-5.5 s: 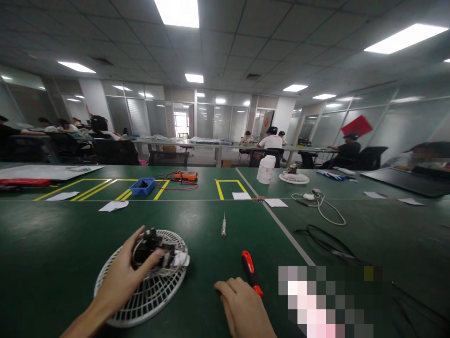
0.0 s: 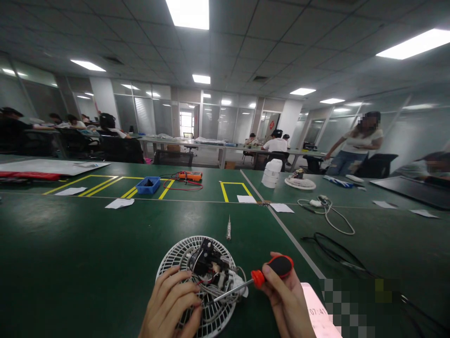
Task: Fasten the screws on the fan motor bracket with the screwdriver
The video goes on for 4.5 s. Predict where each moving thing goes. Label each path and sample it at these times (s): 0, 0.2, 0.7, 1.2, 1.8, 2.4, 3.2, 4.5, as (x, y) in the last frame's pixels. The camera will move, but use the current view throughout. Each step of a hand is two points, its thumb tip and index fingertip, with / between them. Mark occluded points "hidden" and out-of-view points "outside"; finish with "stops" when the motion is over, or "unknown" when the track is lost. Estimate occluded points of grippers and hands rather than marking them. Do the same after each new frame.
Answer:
red and black screwdriver: (258, 278) (258, 278) (257, 279) (257, 278) (257, 278) (251, 276) (270, 270) (267, 271)
left hand: (191, 298)/(200, 304) (191, 298)/(200, 307) (191, 298)/(200, 307) (192, 298)/(200, 305) (193, 296)/(202, 301) (188, 292)/(198, 290) (208, 272)/(197, 244) (197, 275)/(185, 251)
right hand: (263, 263)/(271, 255) (264, 262)/(272, 254) (263, 264)/(272, 255) (264, 262)/(274, 253) (263, 263)/(275, 254) (261, 267)/(266, 255) (281, 267)/(287, 273) (275, 266)/(282, 270)

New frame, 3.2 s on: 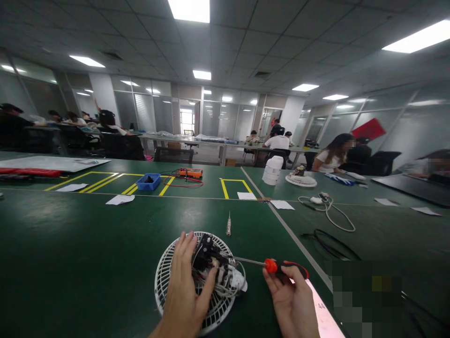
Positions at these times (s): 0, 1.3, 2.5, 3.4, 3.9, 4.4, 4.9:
red and black screwdriver: (270, 266) (266, 267) (262, 268) stops
left hand: (207, 268)/(196, 240) (197, 270)/(185, 246) (197, 268)/(186, 248) (191, 273)/(182, 251) (193, 273)/(182, 250) (196, 273)/(183, 249) (195, 271)/(183, 244)
right hand: (281, 262)/(286, 268) (274, 262)/(282, 266) (276, 258)/(279, 259) (277, 259)/(279, 260) (276, 261)/(280, 259) (272, 261)/(277, 259) (270, 257)/(274, 255)

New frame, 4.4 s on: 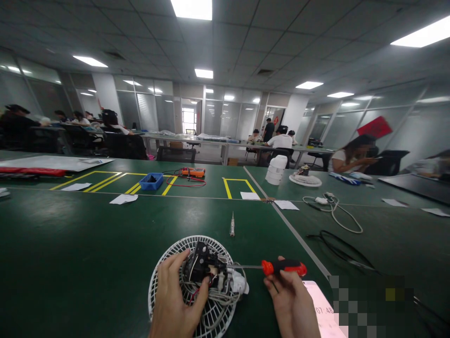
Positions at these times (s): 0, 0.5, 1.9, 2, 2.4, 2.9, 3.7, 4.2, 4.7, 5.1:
left hand: (200, 274)/(187, 250) (200, 273)/(187, 245) (200, 273)/(190, 243) (200, 273)/(190, 243) (199, 272)/(184, 242) (205, 284)/(214, 264) (206, 282)/(213, 264) (205, 282)/(211, 265) (205, 284)/(217, 265) (206, 284)/(218, 265)
right hand: (279, 264)/(283, 261) (277, 260)/(280, 257) (275, 259)/(283, 273) (275, 258)/(281, 274) (279, 266)/(279, 263) (278, 263)/(282, 271) (274, 260)/(276, 253) (272, 262)/(277, 251) stops

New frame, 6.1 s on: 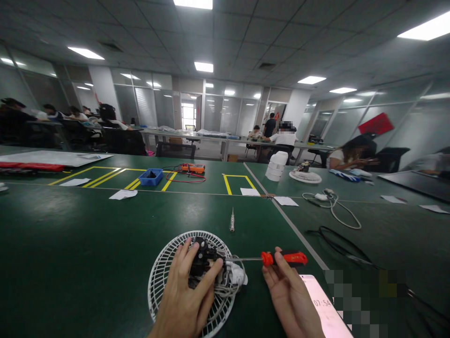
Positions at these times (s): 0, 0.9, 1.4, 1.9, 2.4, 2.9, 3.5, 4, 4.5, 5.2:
left hand: (205, 279)/(221, 262) (205, 280)/(220, 262) (205, 280)/(220, 263) (205, 280)/(220, 263) (205, 280)/(221, 262) (211, 285)/(220, 263) (217, 290)/(221, 262) stops

